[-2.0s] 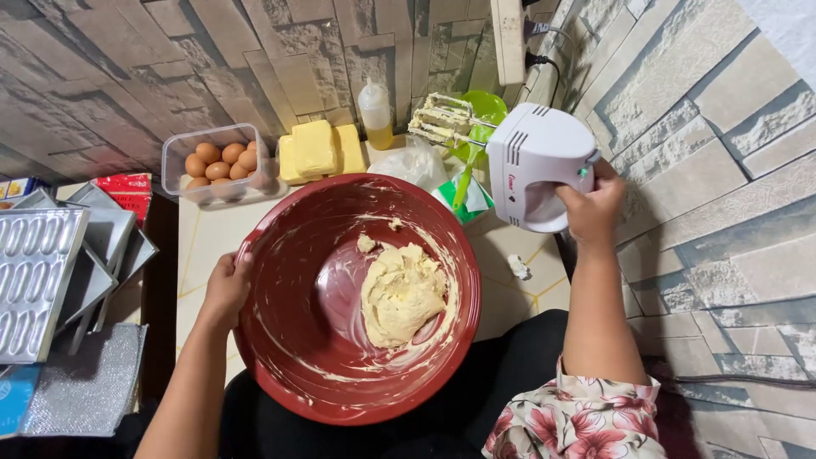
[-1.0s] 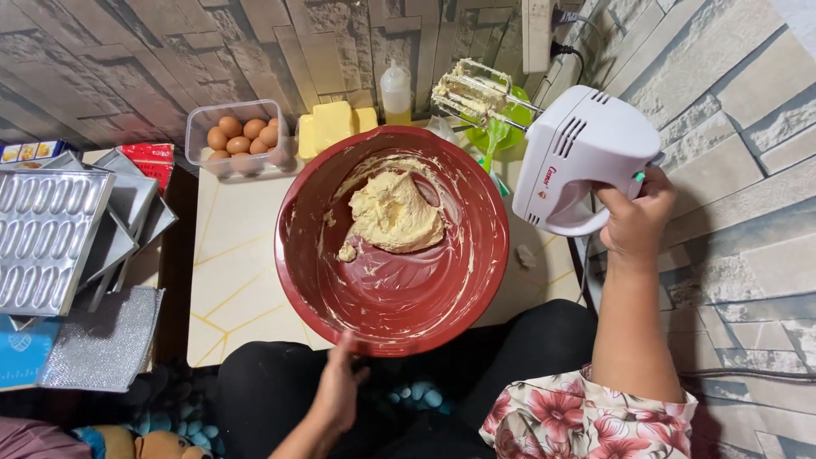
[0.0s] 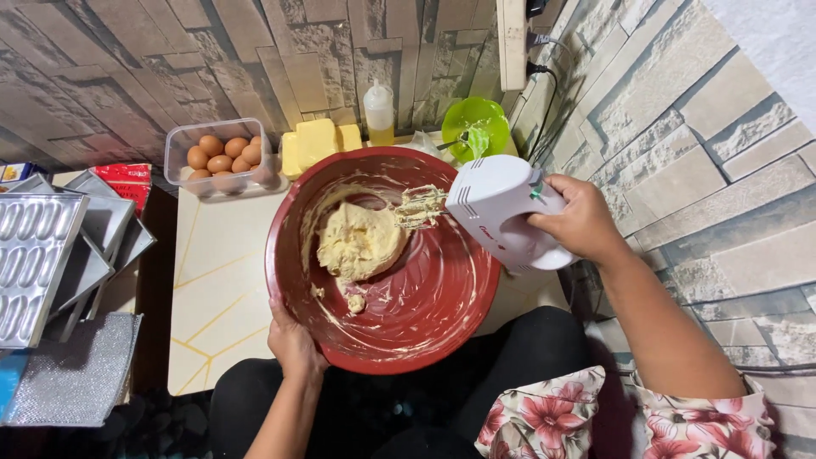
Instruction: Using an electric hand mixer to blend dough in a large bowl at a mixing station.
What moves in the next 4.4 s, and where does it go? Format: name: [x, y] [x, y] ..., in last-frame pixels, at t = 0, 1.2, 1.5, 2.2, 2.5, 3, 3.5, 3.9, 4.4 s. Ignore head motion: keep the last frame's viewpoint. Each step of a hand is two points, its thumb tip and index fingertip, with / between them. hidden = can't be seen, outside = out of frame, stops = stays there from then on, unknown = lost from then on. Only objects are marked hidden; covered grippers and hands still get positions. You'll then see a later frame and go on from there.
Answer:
large red mixing bowl: [384, 260] [378, 255] [377, 257] [378, 257] [379, 256] [358, 251] [346, 240] stops
white electric hand mixer: [502, 209] [471, 222] [472, 222] [468, 226] [460, 228] [451, 226] [436, 218] stops
left hand: [270, 298]/[293, 305] [257, 220]/[265, 228] [255, 224]/[261, 233] [248, 215]/[261, 225] [253, 215]/[264, 228] [238, 225]/[245, 226] [207, 201]/[234, 196] [224, 218]/[227, 205] [234, 226]/[230, 213]
right hand: [523, 219]/[529, 200] [471, 201]/[493, 210] [473, 199]/[492, 210] [461, 236]/[482, 213] [458, 236]/[479, 209] [452, 234]/[473, 207] [436, 227]/[459, 202] [442, 227]/[467, 204] [449, 227]/[471, 201]

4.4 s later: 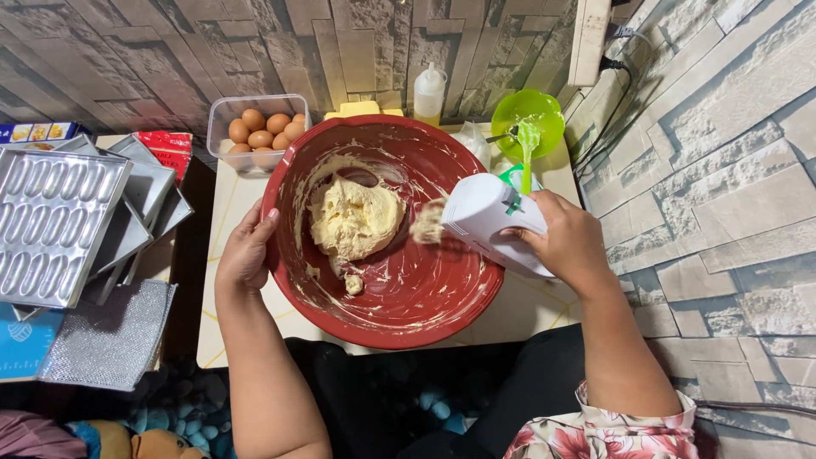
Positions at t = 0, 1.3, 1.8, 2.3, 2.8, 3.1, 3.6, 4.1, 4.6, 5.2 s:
white electric hand mixer: [493, 222] [484, 220] [477, 219] [473, 218] [479, 206] [476, 215] [480, 226] [479, 225] [481, 235] [467, 215]
left hand: [277, 208]/[273, 194] [280, 185]/[288, 191] [279, 183]/[285, 179] stops
right hand: [503, 230]/[530, 204] [486, 232]/[519, 206] [481, 229]/[513, 202] [474, 225]/[505, 198] [484, 221]/[519, 196] [478, 227]/[512, 199] [482, 233]/[511, 205] [482, 233]/[510, 207] [481, 241]/[509, 212] [468, 224]/[494, 196]

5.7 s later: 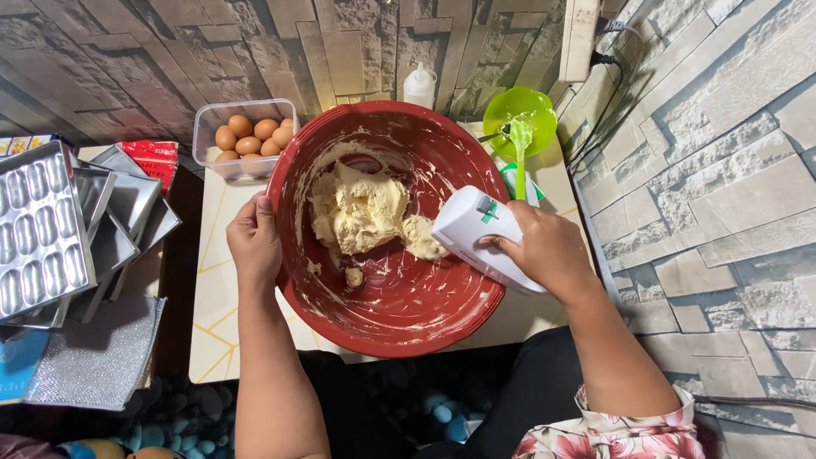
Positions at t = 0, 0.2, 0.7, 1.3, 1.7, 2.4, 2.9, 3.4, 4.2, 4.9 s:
white electric hand mixer: [482, 235] [477, 223] [463, 204] [473, 225] [479, 232] [478, 223] [467, 221] [474, 227] [463, 221] [461, 229]
right hand: [482, 240]/[509, 210] [478, 231]/[505, 201] [471, 212]/[493, 184] [478, 234]/[503, 203] [484, 238]/[508, 209] [480, 230]/[507, 200] [473, 230]/[497, 200] [478, 236]/[502, 205] [468, 227]/[491, 198] [467, 236]/[489, 208]

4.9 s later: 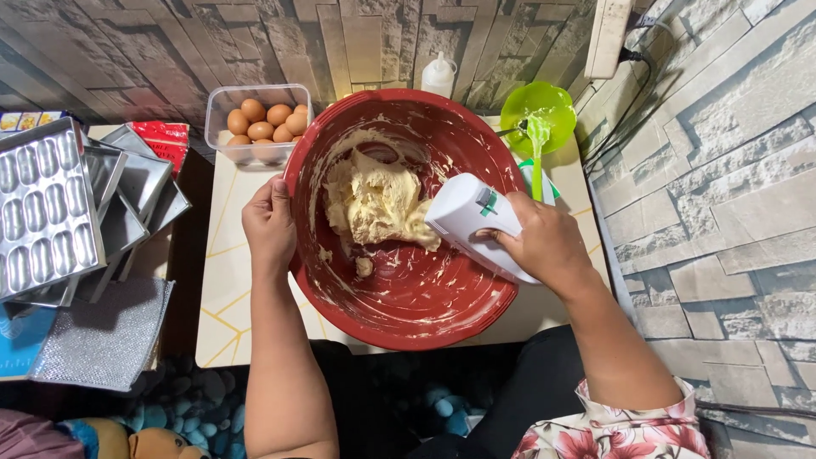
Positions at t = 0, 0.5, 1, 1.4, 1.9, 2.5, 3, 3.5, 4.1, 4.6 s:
white electric hand mixer: [476, 223] [486, 241] [479, 234] [471, 238] [462, 235] [470, 250] [471, 233] [481, 242] [480, 230] [478, 243]
right hand: [482, 231]/[505, 203] [494, 252]/[513, 220] [492, 247]/[509, 213] [485, 250]/[503, 216] [476, 251]/[492, 217] [481, 262]/[496, 229] [481, 242]/[501, 213] [487, 251]/[504, 214] [490, 242]/[504, 200] [487, 254]/[499, 208]

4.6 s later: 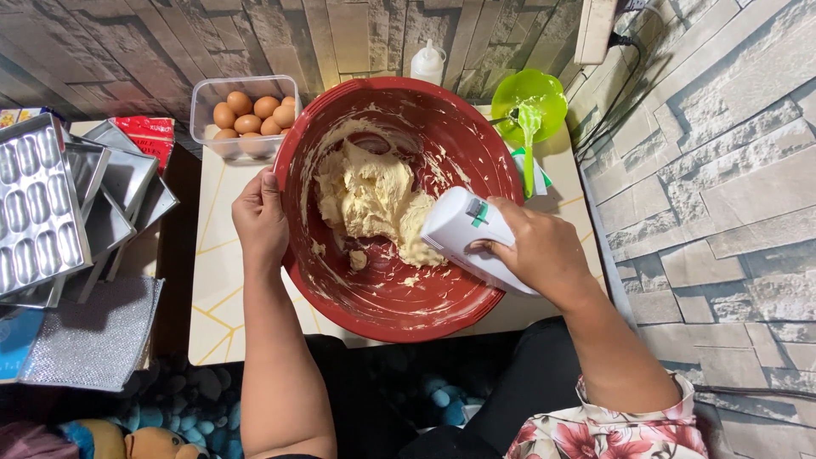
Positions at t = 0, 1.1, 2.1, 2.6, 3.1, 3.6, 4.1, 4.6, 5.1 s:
white electric hand mixer: [472, 235] [447, 251] [457, 246] [465, 229] [454, 234] [451, 247] [453, 243] [457, 249] [473, 247]
right hand: [480, 245]/[492, 200] [459, 262]/[463, 214] [468, 256]/[476, 210] [481, 241]/[489, 194] [469, 246]/[479, 200] [463, 259]/[469, 213] [464, 255]/[473, 210] [469, 262]/[477, 215] [480, 260]/[492, 213]

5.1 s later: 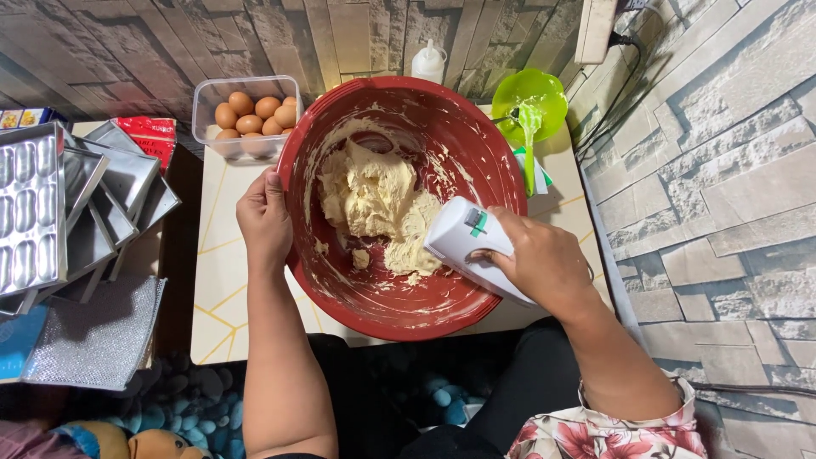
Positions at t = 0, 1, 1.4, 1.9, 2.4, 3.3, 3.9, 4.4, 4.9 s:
white electric hand mixer: [474, 245] [447, 243] [440, 251] [424, 255] [453, 260] [456, 257] [473, 229] [483, 203] [477, 193]
right hand: [482, 258]/[493, 211] [463, 253]/[467, 205] [456, 262]/[460, 216] [447, 269]/[442, 221] [470, 268]/[471, 222] [471, 266]/[472, 219] [483, 233]/[495, 190] [487, 204]/[501, 164] [480, 191]/[494, 154]

